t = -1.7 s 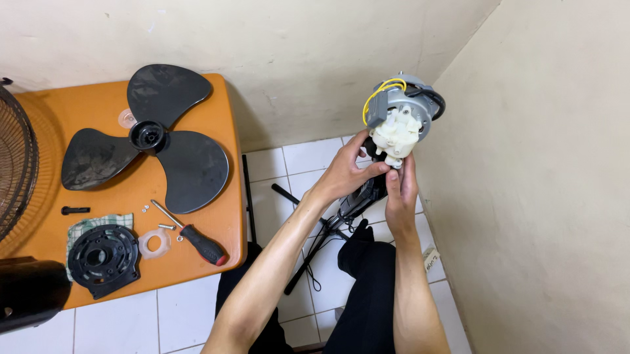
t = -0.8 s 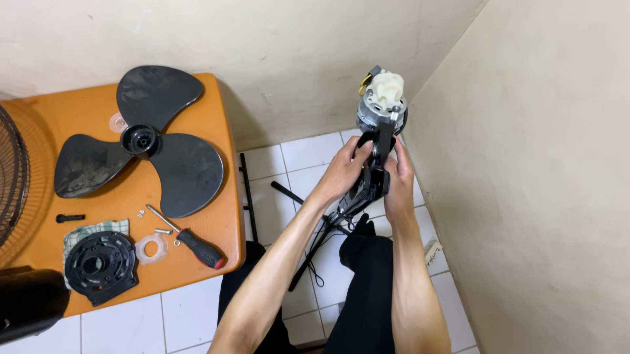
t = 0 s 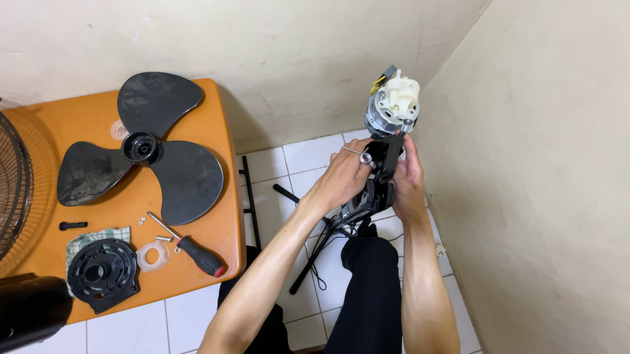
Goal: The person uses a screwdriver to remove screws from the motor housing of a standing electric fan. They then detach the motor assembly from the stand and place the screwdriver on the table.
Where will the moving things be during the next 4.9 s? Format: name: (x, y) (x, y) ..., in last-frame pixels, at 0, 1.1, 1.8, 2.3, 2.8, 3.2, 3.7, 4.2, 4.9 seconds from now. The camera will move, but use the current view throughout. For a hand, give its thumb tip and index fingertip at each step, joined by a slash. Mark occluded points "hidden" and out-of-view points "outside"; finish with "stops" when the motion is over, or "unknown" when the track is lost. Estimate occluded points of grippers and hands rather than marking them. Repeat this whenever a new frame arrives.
fan motor assembly with white gearbox and black neck bracket: (393, 114) (392, 107) (410, 113) (415, 118) (419, 111) (413, 107) (428, 106) (430, 108) (431, 113)
small metal torsion spring: (364, 157) (350, 165) (354, 171) (366, 172) (370, 175) (371, 178) (369, 164) (387, 180) (388, 177)
left hand: (366, 165)/(374, 141) (347, 174)/(351, 145) (345, 181)/(349, 137) (361, 173)/(362, 148) (362, 180)/(373, 162) (364, 174)/(372, 163) (369, 174)/(378, 157) (392, 189)/(393, 171) (389, 179)/(388, 169)
right hand: (389, 160)/(401, 130) (387, 155)/(400, 119) (397, 163)/(409, 129) (412, 152)/(408, 133) (416, 163)/(413, 143) (403, 164)/(405, 143) (398, 165)/(411, 145) (418, 163)/(417, 142) (421, 164)/(417, 141)

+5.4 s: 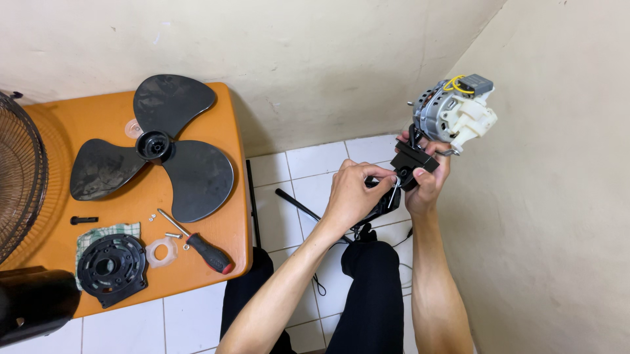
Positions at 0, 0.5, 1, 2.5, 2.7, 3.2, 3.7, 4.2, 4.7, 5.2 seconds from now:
fan motor assembly with white gearbox and black neck bracket: (448, 120) (453, 121) (456, 121) (459, 125) (457, 125) (458, 128) (471, 133) (482, 146) (493, 164) (467, 144)
small metal torsion spring: (396, 183) (396, 180) (394, 181) (391, 187) (392, 189) (388, 188) (388, 185) (379, 183) (398, 184) (378, 172)
left hand: (393, 180)/(393, 175) (394, 181)/(392, 178) (394, 195)/(396, 180) (392, 201)/(391, 184) (393, 202)/(393, 183) (390, 200)/(390, 181) (391, 197)/(393, 176) (386, 194)/(380, 178) (402, 197)/(400, 183) (385, 182)/(383, 166)
right hand: (419, 168)/(426, 150) (414, 169)/(428, 152) (410, 169)/(426, 154) (403, 175)/(424, 160) (402, 177)/(424, 161) (397, 180)/(425, 163) (403, 180)/(430, 163) (409, 183)/(434, 165) (418, 189)/(444, 172) (398, 185)/(424, 168)

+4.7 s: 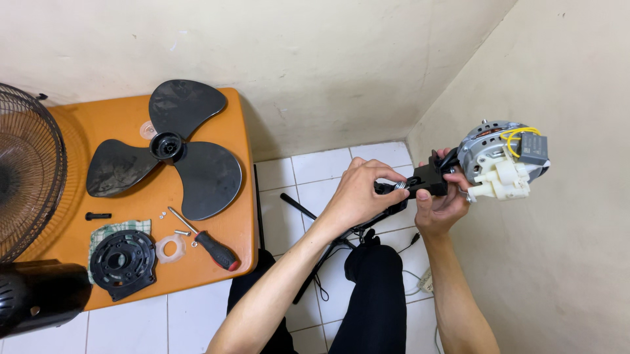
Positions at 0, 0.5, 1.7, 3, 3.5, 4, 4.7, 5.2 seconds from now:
fan motor assembly with white gearbox and black neck bracket: (492, 165) (467, 146) (476, 134) (488, 151) (496, 162) (495, 161) (500, 167) (500, 167)
small metal torsion spring: (401, 185) (381, 173) (395, 183) (397, 181) (401, 185) (398, 183) (403, 189) (402, 188)
left hand: (404, 197)/(403, 183) (388, 183)/(386, 167) (400, 198)/(398, 182) (396, 186)/(402, 176) (399, 194)/(408, 179) (397, 191)/(402, 178) (399, 195)/(403, 181) (402, 190)/(407, 186)
right hand: (420, 189)/(445, 174) (401, 186)/(425, 169) (421, 177)/(439, 163) (419, 186)/(440, 173) (419, 193)/(443, 179) (417, 191)/(442, 178) (420, 199)/(447, 184) (418, 198)/(446, 183)

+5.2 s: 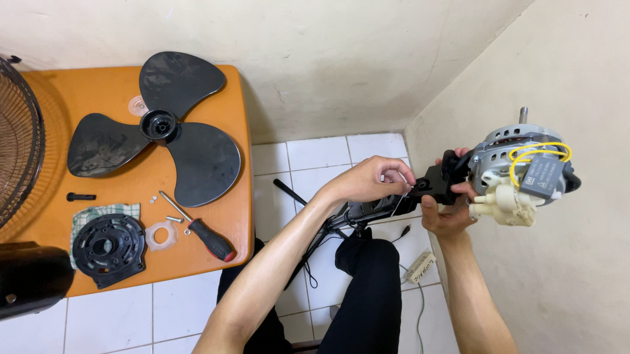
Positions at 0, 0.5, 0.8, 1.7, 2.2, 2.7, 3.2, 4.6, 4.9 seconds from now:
fan motor assembly with white gearbox and black neck bracket: (512, 173) (509, 171) (511, 169) (506, 167) (502, 164) (500, 164) (502, 167) (480, 138) (461, 109)
small metal torsion spring: (406, 187) (403, 191) (404, 189) (401, 189) (403, 190) (406, 188) (406, 188) (373, 165) (364, 162)
left hand: (406, 189)/(411, 185) (403, 188)/(410, 186) (402, 182)/(409, 183) (401, 208)/(411, 180) (402, 205)/(419, 173) (407, 210)/(422, 170) (407, 203)/(415, 174) (375, 166)/(373, 141) (376, 164)/(384, 154)
right hand: (424, 199)/(454, 185) (422, 198)/(451, 185) (424, 199)/(453, 184) (419, 197)/(450, 182) (417, 195)/(448, 181) (415, 197)/(446, 182) (415, 198)/(447, 184) (412, 182)/(442, 169) (411, 158)/(438, 143)

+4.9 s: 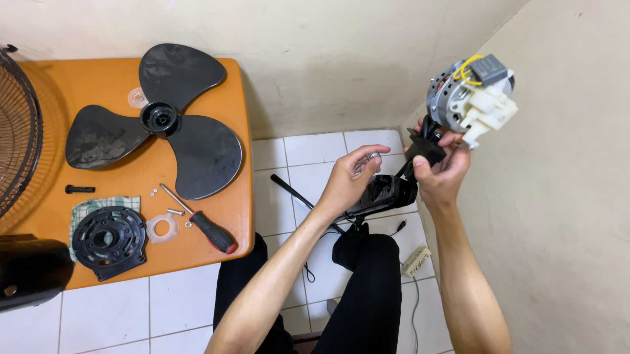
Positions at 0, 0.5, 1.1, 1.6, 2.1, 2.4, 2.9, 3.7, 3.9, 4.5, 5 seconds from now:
fan motor assembly with white gearbox and black neck bracket: (466, 106) (414, 110) (401, 118) (399, 116) (397, 117) stops
small metal torsion spring: (369, 157) (377, 157) (391, 159) (404, 156) (416, 160) stops
left hand: (381, 159)/(389, 150) (377, 166)/(390, 159) (400, 169)/(397, 155) (407, 160)/(405, 148) (419, 164)/(416, 157) (416, 157)/(415, 149) (416, 151)/(411, 153) (419, 150)/(418, 146) stops
right hand: (416, 154)/(442, 140) (430, 127)/(410, 122) (429, 131)/(401, 130) (434, 138)/(407, 132) (433, 142)/(407, 136) (430, 136)/(406, 139) (434, 137)/(410, 138) (432, 139)/(408, 147) stops

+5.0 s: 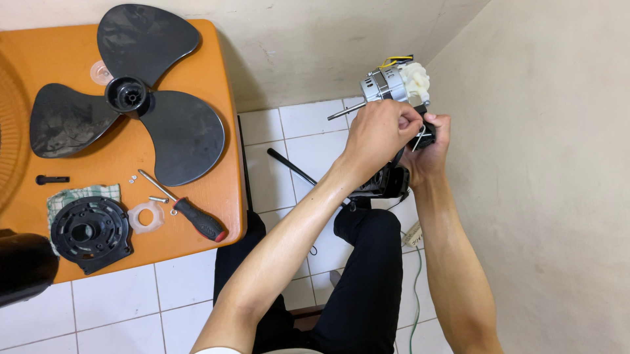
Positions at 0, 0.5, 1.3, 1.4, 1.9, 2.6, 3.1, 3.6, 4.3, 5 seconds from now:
fan motor assembly with white gearbox and black neck bracket: (396, 89) (396, 92) (394, 91) (394, 91) (414, 89) (462, 83) (449, 91) (451, 96) (444, 106) (452, 137)
small metal torsion spring: (421, 134) (417, 135) (420, 135) (420, 135) (416, 137) (409, 156) hidden hidden hidden hidden
left hand: (419, 123)/(417, 122) (417, 142)/(417, 131) (413, 133)/(410, 141) (415, 133)/(413, 138) (407, 149)/(413, 133) (408, 163)/(406, 151) (401, 170)/(396, 161) (398, 173)/(392, 166) (395, 180)/(402, 169) (474, 146)/(453, 89)
right hand: (433, 114)/(407, 118) (431, 112)/(410, 123) (427, 113)/(403, 127) (427, 111)/(404, 127) (432, 116)/(412, 109) (416, 141)/(436, 120) (404, 153)/(424, 130) (404, 160)/(419, 134) (399, 172)/(415, 142) (386, 199)/(418, 146)

